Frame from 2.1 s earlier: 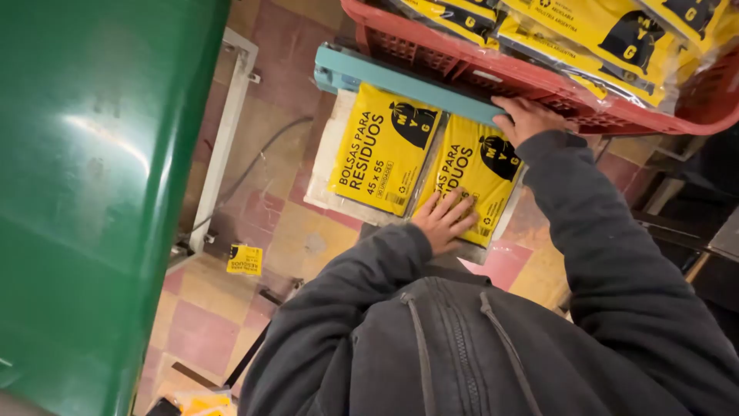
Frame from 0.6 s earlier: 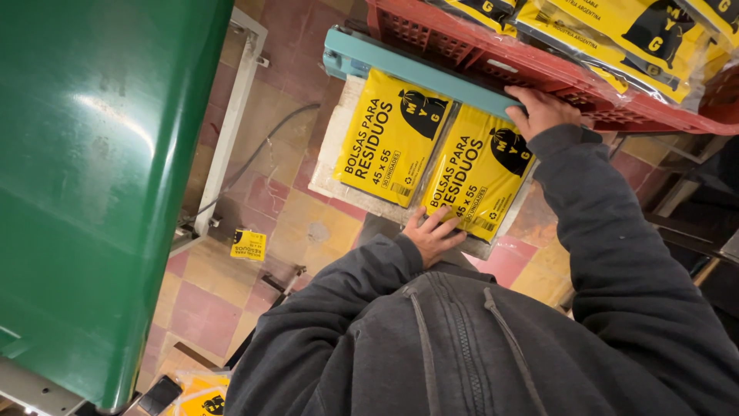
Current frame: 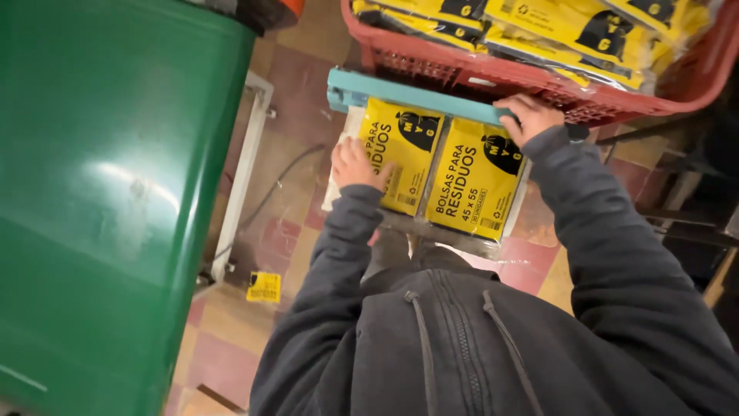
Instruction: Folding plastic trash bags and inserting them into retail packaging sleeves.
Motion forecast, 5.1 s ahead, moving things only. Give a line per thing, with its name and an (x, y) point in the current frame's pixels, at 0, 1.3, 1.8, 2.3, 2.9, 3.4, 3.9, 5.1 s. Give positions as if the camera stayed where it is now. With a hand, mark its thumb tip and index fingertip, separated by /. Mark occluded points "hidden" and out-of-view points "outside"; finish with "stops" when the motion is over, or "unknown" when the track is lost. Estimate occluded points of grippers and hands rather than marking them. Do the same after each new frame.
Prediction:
yellow trash bag pack: (398, 156) (407, 213) hidden hidden hidden hidden hidden hidden
yellow trash bag pack: (476, 181) (405, 247) hidden hidden hidden hidden hidden hidden
teal heat sealer arm: (445, 103) outside stops
left hand: (392, 165)/(363, 141) (383, 215)/(370, 191) (402, 287)/(388, 260) (240, 327)/(252, 324) (136, 401)/(140, 394) (152, 399)/(143, 393) (176, 371)/(168, 359) (211, 156)/(146, 131)
right hand: (500, 117)/(498, 103) (420, 213)/(448, 153) unknown

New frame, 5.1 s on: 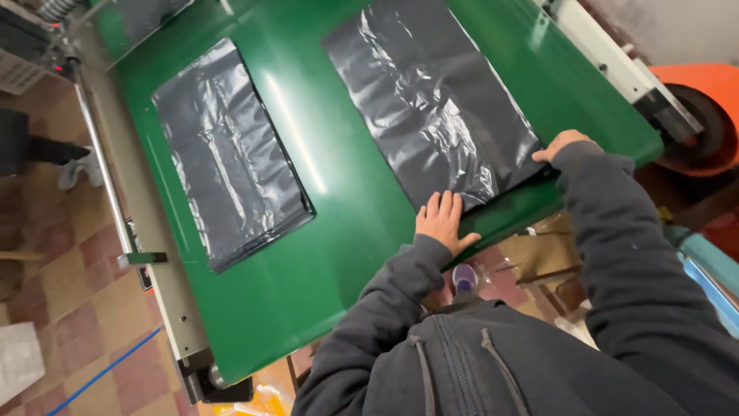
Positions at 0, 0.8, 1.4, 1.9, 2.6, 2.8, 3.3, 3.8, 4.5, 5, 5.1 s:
stack of black trash bags: (436, 104) (445, 94) (457, 132) (448, 145) (475, 162) (488, 157) (469, 177) (506, 194) (501, 178) stops
stack of black trash bags: (231, 156) (231, 156) (231, 156) (231, 156) (231, 156) (231, 156) (231, 156) (231, 156) (241, 163) (276, 163) (293, 177)
left hand: (477, 236)/(456, 194) (456, 209)/(457, 198) (399, 163)/(400, 154) (394, 177)/(387, 180) (416, 167)/(406, 155) (484, 178)/(470, 144) (450, 251)/(431, 209) (454, 188)/(453, 192) (294, 224)/(259, 211) (262, 267)/(258, 260) (268, 280)/(265, 272)
right hand: (535, 159)/(565, 144) (534, 160)/(559, 141) (538, 87)/(540, 127) (451, 81)/(450, 58) (536, 185)/(524, 173) (459, 172)/(460, 149) (489, 209)/(494, 168) (539, 220)/(545, 231) (331, 175)/(341, 194) (350, 216)/(362, 221) (374, 228)/(392, 237)

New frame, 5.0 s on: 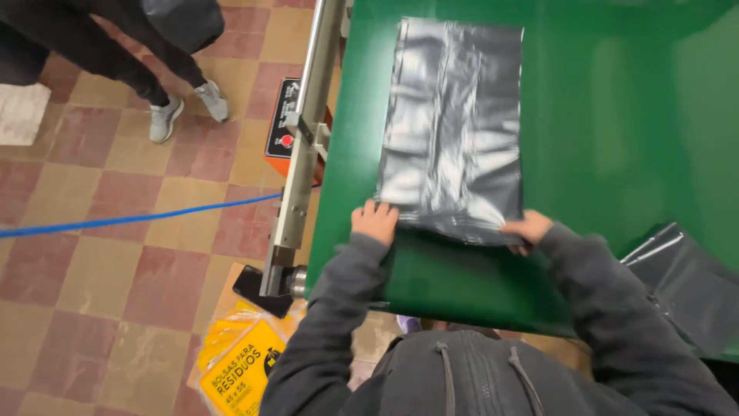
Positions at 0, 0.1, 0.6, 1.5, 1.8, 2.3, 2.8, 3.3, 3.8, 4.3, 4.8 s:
stack of black trash bags: (453, 129) (466, 155) (470, 185) (476, 227) (503, 208) (503, 201) (477, 237) (479, 261) (485, 231) (490, 209) (495, 291)
yellow printed packaging sleeve: (245, 372) (245, 372) (245, 372) (245, 372) (245, 372) (245, 372) (245, 372) (245, 372) (240, 384) (248, 362) (394, 205)
left hand: (394, 222)/(395, 214) (398, 239)/(400, 230) (415, 179)/(406, 174) (403, 187)/(398, 186) (491, 193)/(488, 171) (457, 249)/(454, 235) (443, 205)/(437, 215) (439, 280)/(432, 269) (268, 361)/(257, 367) (233, 363)/(236, 361) (443, 244)/(438, 240)
right hand: (501, 226)/(508, 238) (522, 253)/(533, 272) (545, 136)/(558, 119) (561, 255)/(554, 242) (502, 203)/(511, 170) (501, 252)/(506, 215) (512, 268)/(503, 260) (479, 254)/(483, 238) unknown

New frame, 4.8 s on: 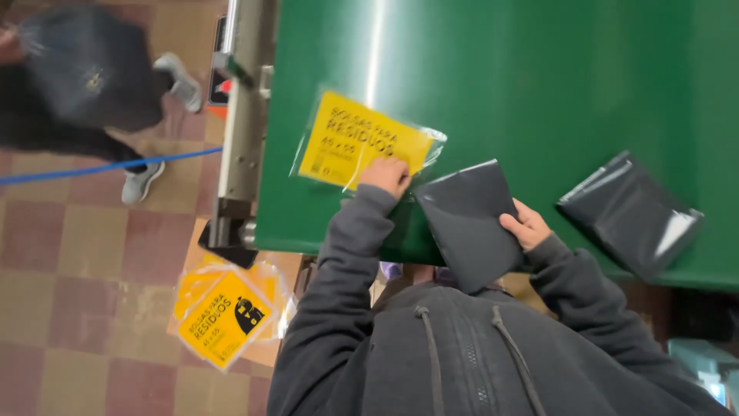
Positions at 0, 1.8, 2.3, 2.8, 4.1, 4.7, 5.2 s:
stack of black trash bags: (632, 215) hidden hidden hidden (560, 220) (544, 243) (471, 252)
stack of black trash bags: (471, 223) (398, 147) hidden hidden hidden hidden hidden
yellow printed packaging sleeve: (364, 144) (362, 168) (342, 181) stops
yellow printed packaging sleeve: (225, 317) (225, 317) (222, 315) (242, 297) (442, 153) (446, 145) (449, 147)
left hand: (411, 178)/(406, 174) (326, 235)/(318, 227) (249, 286)/(243, 293) (234, 286)/(225, 274) (563, 172)/(560, 156) (473, 202)/(469, 183) (484, 206)/(483, 186)
right hand: (502, 217)/(495, 197) (449, 150)/(448, 162) unknown

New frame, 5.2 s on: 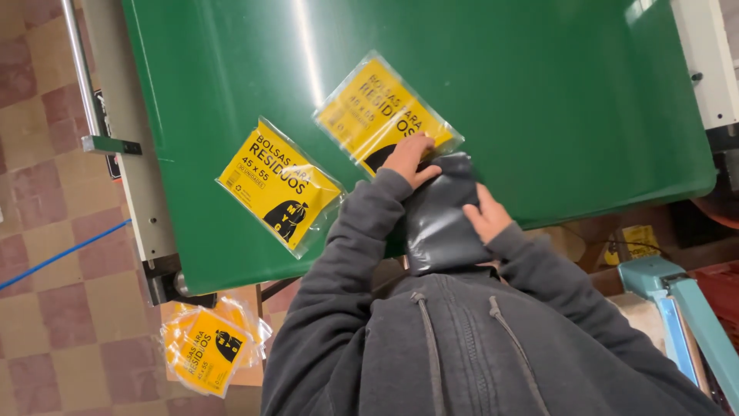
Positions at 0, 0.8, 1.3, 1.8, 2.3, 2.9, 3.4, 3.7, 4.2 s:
stack of black trash bags: (445, 216) (419, 224) (427, 256) (364, 155) hidden hidden hidden hidden hidden
yellow printed packaging sleeve: (281, 186) (281, 186) (281, 186) (281, 186) (343, 176) (343, 181) (641, 324) (658, 376) (640, 365)
yellow printed packaging sleeve: (387, 118) (387, 134) (418, 196) (365, 124) (347, 169) (349, 178) (684, 340) (654, 407) (659, 356)
left hand: (436, 168)/(430, 148) (369, 197)/(359, 194) (381, 256)/(379, 250) (283, 193)/(270, 183) (350, 198)/(345, 189) (382, 204)/(363, 157) (607, 301)/(631, 280) (703, 395)/(716, 385) (695, 314)/(684, 307)
right hand: (467, 204)/(471, 181) (442, 171)/(442, 173) (469, 238)/(470, 244) (431, 103)/(433, 122) (407, 156)/(412, 157) (405, 180)/(409, 175) outside outside (734, 407)/(723, 401)

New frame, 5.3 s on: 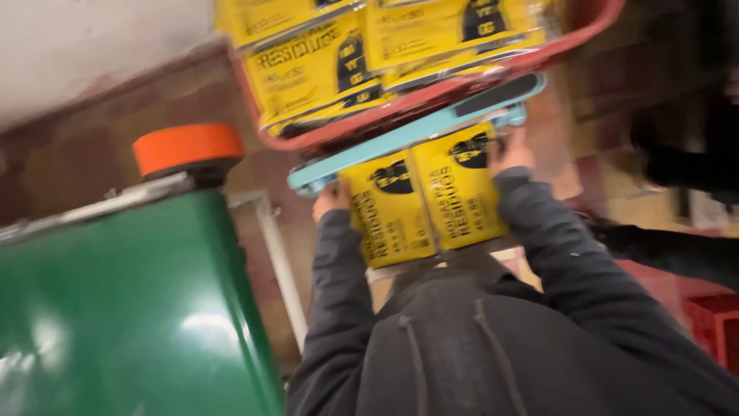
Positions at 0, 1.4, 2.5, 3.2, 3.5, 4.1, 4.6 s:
teal heat sealer arm: (418, 129) (418, 129) (411, 101) (339, 161) (365, 139) (378, 153) (416, 84)
yellow printed packaging sleeve: (462, 187) (440, 200) stops
yellow printed packaging sleeve: (388, 210) (441, 167) (397, 185) stops
left hand: (342, 183)/(336, 187) (482, 200)/(472, 154) (469, 195)/(462, 142) (421, 217)/(414, 175) (433, 205)/(426, 163) (448, 192)/(443, 153) (435, 194)/(438, 152)
right hand: (491, 142)/(505, 130) outside (474, 60)/(486, 54) (400, 132)/(407, 126) (417, 120)/(426, 111) (404, 104)/(405, 108) (487, 77)/(485, 65)

